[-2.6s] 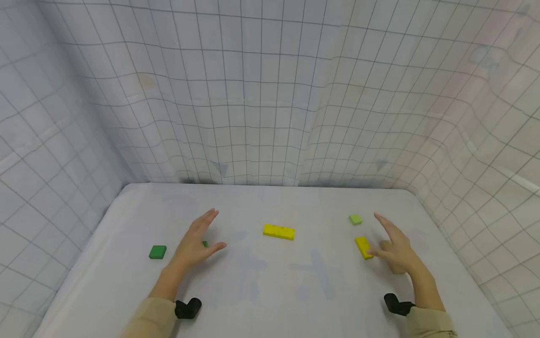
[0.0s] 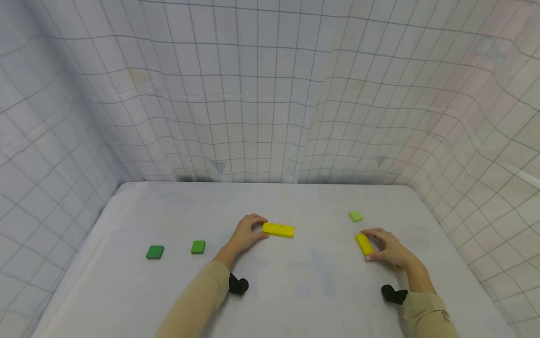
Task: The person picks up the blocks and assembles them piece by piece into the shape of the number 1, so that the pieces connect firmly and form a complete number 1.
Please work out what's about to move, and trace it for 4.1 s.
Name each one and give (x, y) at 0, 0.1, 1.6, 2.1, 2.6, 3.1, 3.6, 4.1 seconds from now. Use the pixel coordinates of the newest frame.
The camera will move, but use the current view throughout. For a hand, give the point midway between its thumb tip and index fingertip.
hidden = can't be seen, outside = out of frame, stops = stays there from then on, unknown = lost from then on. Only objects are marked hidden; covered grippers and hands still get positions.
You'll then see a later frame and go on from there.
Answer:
long yellow block: (278, 230) (279, 230) (297, 283) (296, 289) stops
short yellow block: (364, 244) (364, 244) (367, 245) (366, 245) (367, 244) (361, 241) (337, 243) (312, 253)
left hand: (260, 228) (260, 228) (276, 282) (276, 288) stops
right hand: (354, 245) (354, 245) (356, 246) (356, 246) (356, 246) (351, 242) (326, 243) (300, 253)

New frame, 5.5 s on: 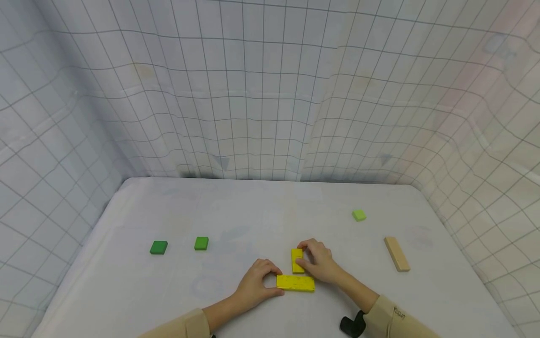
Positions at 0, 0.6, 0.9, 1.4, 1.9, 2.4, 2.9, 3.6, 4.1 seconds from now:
right hand: (289, 255) (286, 257) (286, 258) (287, 258) (287, 257) (326, 235) (378, 235) (397, 249) (393, 251)

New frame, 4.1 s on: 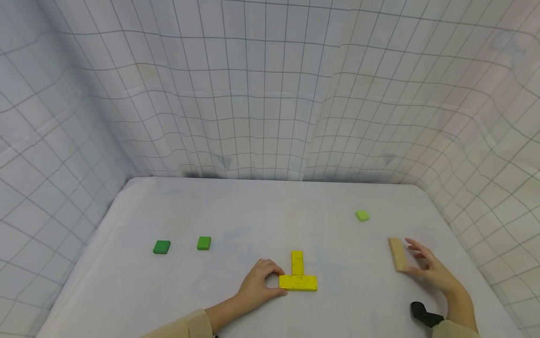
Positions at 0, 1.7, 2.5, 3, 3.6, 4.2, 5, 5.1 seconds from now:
long plain wooden block: (398, 254) (391, 258) (392, 257) (388, 251) (355, 232) (318, 227) (302, 229) (300, 230)
right hand: (396, 252) (386, 252) (385, 259) (381, 252) (347, 233) (311, 227) (293, 229) (293, 230)

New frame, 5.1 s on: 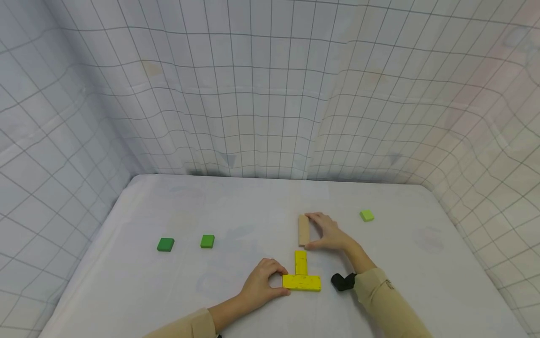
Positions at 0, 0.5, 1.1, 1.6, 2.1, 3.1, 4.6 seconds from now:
right hand: (296, 230) (295, 225) (294, 229) (293, 230) (294, 229) (356, 207) (358, 214)

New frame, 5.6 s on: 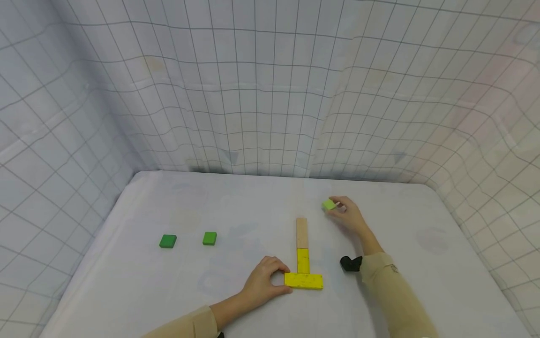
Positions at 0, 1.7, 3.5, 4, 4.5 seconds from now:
pale lime green square block: (329, 205) (305, 208) stops
right hand: (320, 205) (297, 206) (295, 210) stops

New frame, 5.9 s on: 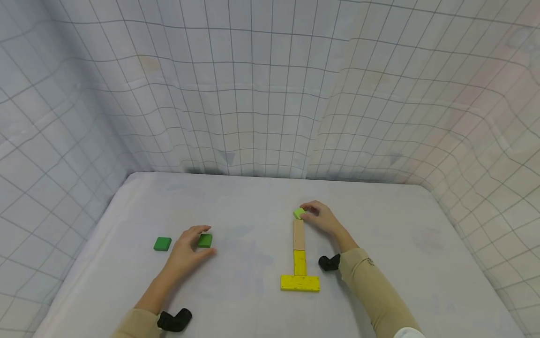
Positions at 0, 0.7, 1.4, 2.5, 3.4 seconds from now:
medium green square block: (205, 240) (205, 239) (207, 237) (260, 218) (279, 215)
left hand: (205, 239) (198, 239) (201, 237) (253, 219) (273, 215)

